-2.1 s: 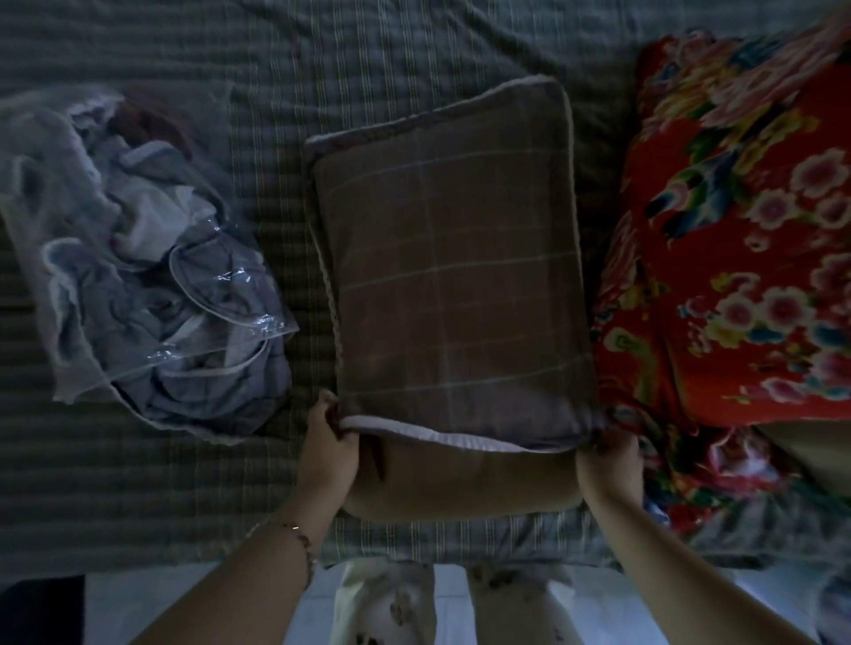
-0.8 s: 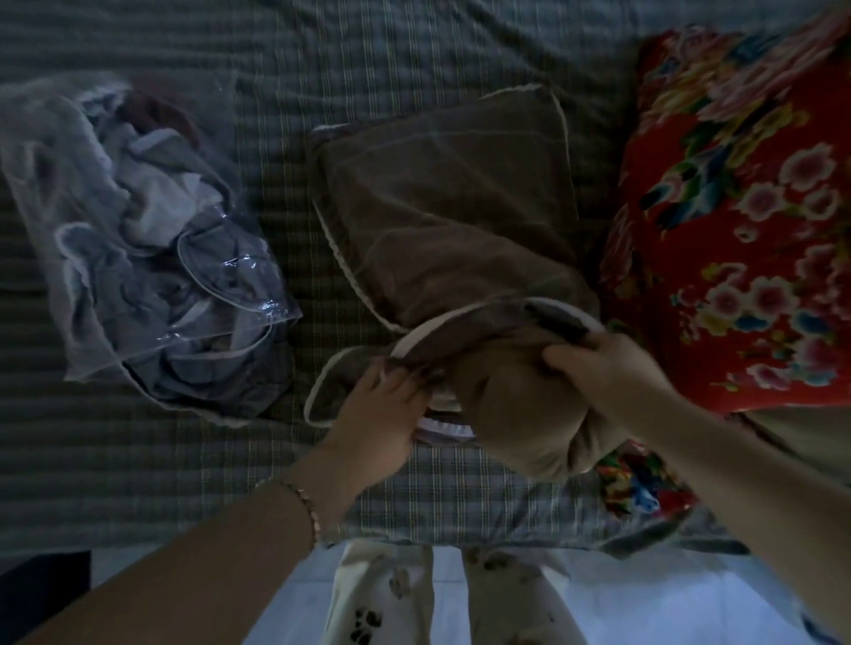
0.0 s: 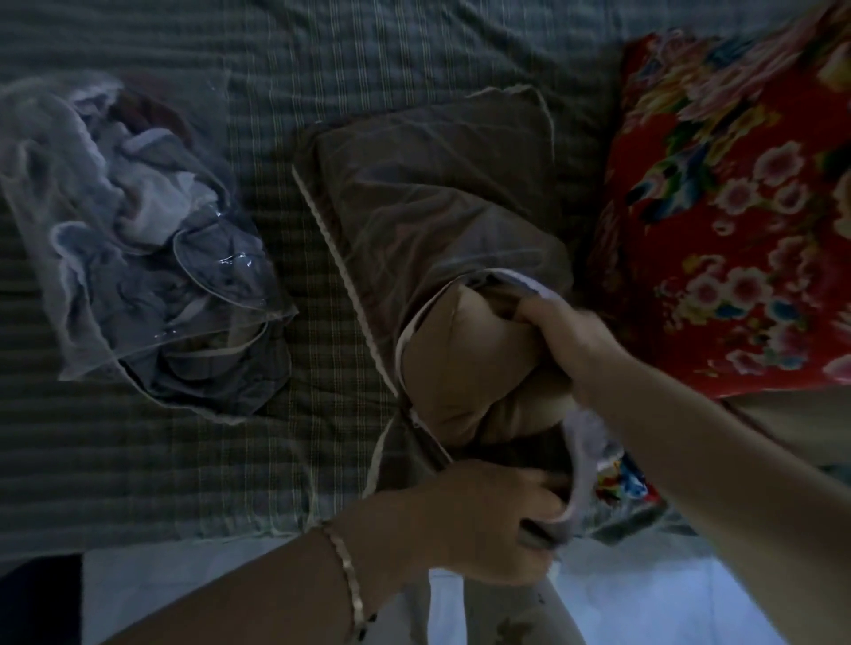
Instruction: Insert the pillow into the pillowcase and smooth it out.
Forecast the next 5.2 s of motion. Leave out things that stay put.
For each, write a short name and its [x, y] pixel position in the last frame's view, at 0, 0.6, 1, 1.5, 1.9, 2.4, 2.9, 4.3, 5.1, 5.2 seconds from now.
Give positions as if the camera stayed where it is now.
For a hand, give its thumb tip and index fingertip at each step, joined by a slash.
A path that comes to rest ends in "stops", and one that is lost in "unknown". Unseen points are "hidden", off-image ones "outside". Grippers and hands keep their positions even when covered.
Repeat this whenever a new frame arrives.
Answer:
brown plaid pillowcase: [445, 253] [462, 280] [448, 289] [451, 297] [459, 293] [470, 303] [461, 301] [443, 305] [454, 309] [455, 309]
tan pillow: [479, 366] [492, 411] [467, 418] [456, 424] [453, 420] [475, 432] [425, 399] hidden hidden hidden
left hand: [555, 533]/[538, 527] [351, 461]/[360, 456] [397, 474]/[378, 496] [392, 459]/[371, 462] [532, 432]/[537, 416] [571, 468]/[561, 456] [380, 421]/[357, 426] [309, 430]/[311, 423] [404, 423]/[352, 396] [425, 439]/[369, 421]
right hand: [505, 312]/[514, 318] [520, 392]/[531, 404] [397, 476]/[398, 450] [554, 541]/[577, 528] [606, 554]/[608, 544] [635, 529]/[655, 537] [558, 415]/[588, 430] [482, 411]/[475, 418] [571, 411]/[592, 417] [537, 425]/[568, 435]

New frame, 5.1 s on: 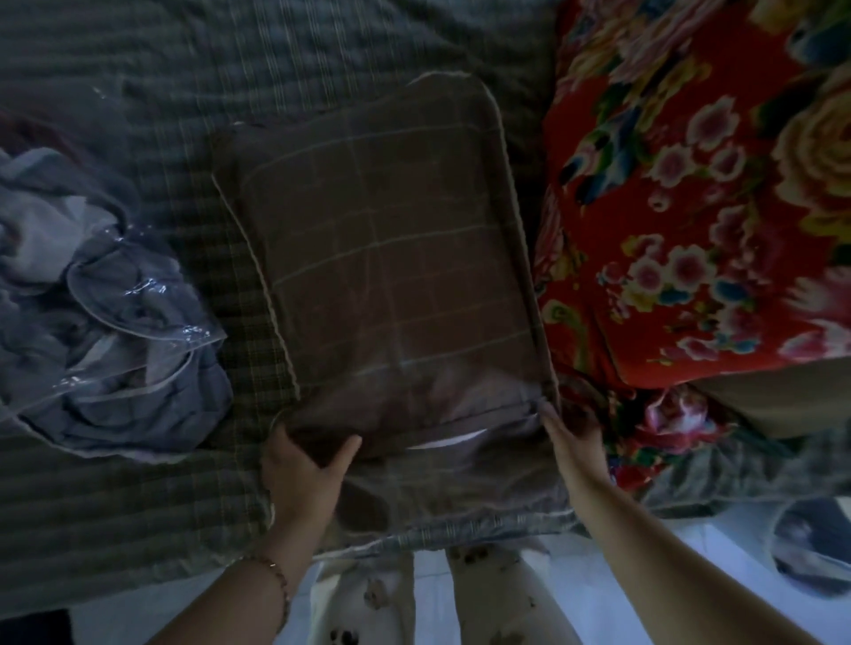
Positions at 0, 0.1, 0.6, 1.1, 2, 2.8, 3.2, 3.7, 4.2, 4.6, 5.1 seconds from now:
brown plaid pillowcase: [399, 313] [402, 312] [346, 340] hidden outside outside outside outside outside outside outside
clear plastic bag of linens: [86, 259] [86, 259] [86, 259] [86, 259] [86, 259] [86, 259] [86, 259] [86, 259] [86, 259] [139, 291] [175, 203]
left hand: [356, 442]/[299, 419] [380, 456]/[324, 441] [218, 359]/[215, 361] unknown
right hand: [532, 409]/[558, 410] [495, 429]/[535, 431] [467, 372]/[486, 355] unknown

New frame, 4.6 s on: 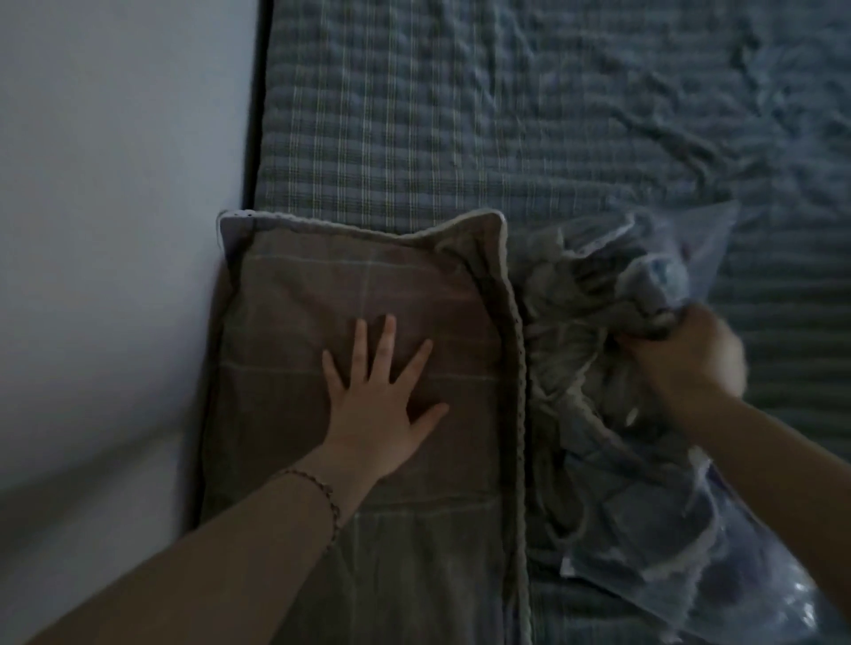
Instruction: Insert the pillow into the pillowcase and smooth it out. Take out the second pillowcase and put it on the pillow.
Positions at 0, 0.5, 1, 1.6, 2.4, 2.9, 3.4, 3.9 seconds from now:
brown plaid pillowcase: [366, 446] [374, 441] [365, 465] [361, 498] [456, 551] stops
clear plastic bag of linens: [652, 426] [707, 342] [707, 342] [707, 342] [733, 326] outside hidden hidden
grey checked pillowcase: [707, 577] [707, 577] [707, 577] [707, 577] [743, 542] outside hidden hidden
left hand: [448, 404]/[432, 338] [408, 411]/[377, 355] [355, 540]/[335, 480] [292, 604]/[261, 597] [810, 501]/[811, 436] outside unknown
right hand: [628, 331]/[659, 325] [412, 429]/[421, 363] [411, 512]/[434, 449] outside/[465, 595] [777, 620]/[825, 531] unknown

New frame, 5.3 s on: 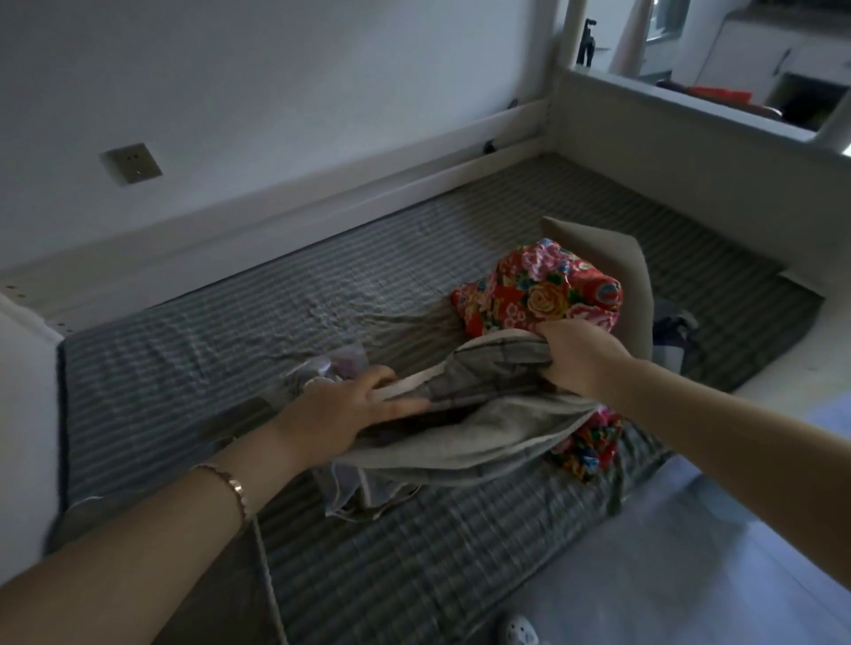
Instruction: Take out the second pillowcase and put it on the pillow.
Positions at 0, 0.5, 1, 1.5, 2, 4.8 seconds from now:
grey checked pillowcase: [465, 412] [474, 411] [468, 384] [457, 359] [441, 367] [375, 398]
red floral pillow: [545, 293] [545, 293] [545, 293] [544, 315] [544, 323] [518, 448]
left hand: [372, 412]/[427, 396] [417, 385]/[410, 375] [442, 323]/[425, 329] [436, 347]/[436, 351] [414, 342]/[417, 342] [433, 397]/[416, 411]
right hand: [534, 363]/[529, 344] [532, 385]/[540, 324] [481, 389]/[492, 402] [549, 296]/[588, 273] [561, 326]/[544, 323] [520, 399]/[510, 393]

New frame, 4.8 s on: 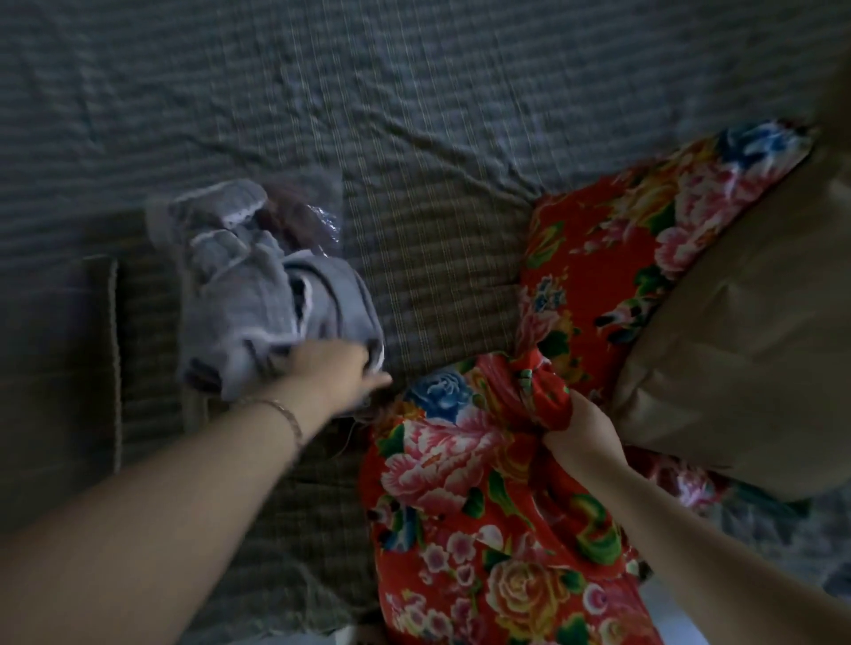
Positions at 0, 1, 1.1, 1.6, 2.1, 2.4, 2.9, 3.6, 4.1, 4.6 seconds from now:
grey checked pillowcase: [286, 319] [340, 347] [333, 346] [295, 328] [414, 308] [439, 326] [455, 295] [413, 317] [416, 351] [421, 335]
red floral pillow: [499, 512] [492, 474] [489, 474] [506, 489] [496, 551] [536, 560] [545, 543] [525, 537] [529, 552] [504, 535]
left hand: [390, 360]/[352, 370] [452, 373]/[412, 379] [444, 356]/[409, 373] [264, 244]/[243, 225] [484, 342]/[407, 301] [454, 363]/[433, 347] [445, 317]/[442, 312] [339, 295]/[360, 282] [408, 416]/[432, 419] [284, 379]/[302, 338]
right hand: [551, 428]/[539, 407] [450, 407]/[457, 408] [457, 395]/[476, 381] [518, 465]/[495, 427] [464, 593]/[433, 519] [516, 519]/[479, 476] [503, 500]/[472, 449] [452, 530]/[424, 513] [455, 472]/[491, 365] [528, 457]/[517, 415]

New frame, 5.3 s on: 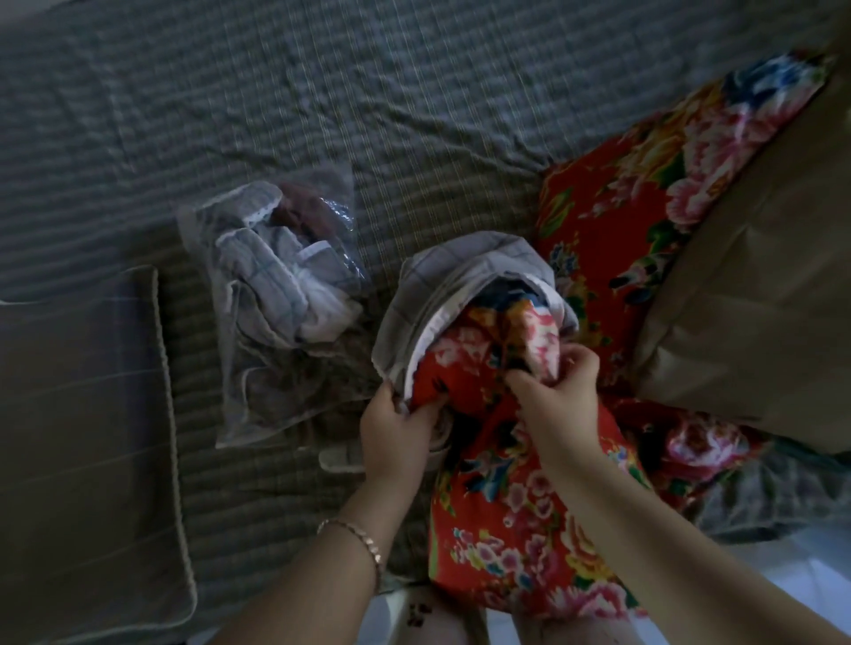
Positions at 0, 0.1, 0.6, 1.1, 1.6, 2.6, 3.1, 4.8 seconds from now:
grey checked pillowcase: [459, 286] [457, 282] [455, 296] [451, 318] [437, 297] [514, 285] [516, 308] [523, 309]
red floral pillow: [525, 472] [526, 468] [533, 462] [530, 464] [537, 464] [592, 451] [613, 459] [573, 459]
left hand: [445, 387]/[433, 380] [452, 343]/[449, 366] [365, 367]/[377, 323] [461, 290]/[452, 299] [430, 268]/[420, 273] [489, 315]/[512, 296] [423, 378]/[451, 335] [443, 413]/[436, 416]
right hand: [512, 370]/[541, 350] [461, 383]/[527, 318] [489, 325]/[516, 315] [465, 345]/[471, 316] [422, 376]/[445, 296] [552, 415]/[552, 330] [557, 392]/[564, 347] [621, 362]/[606, 349]

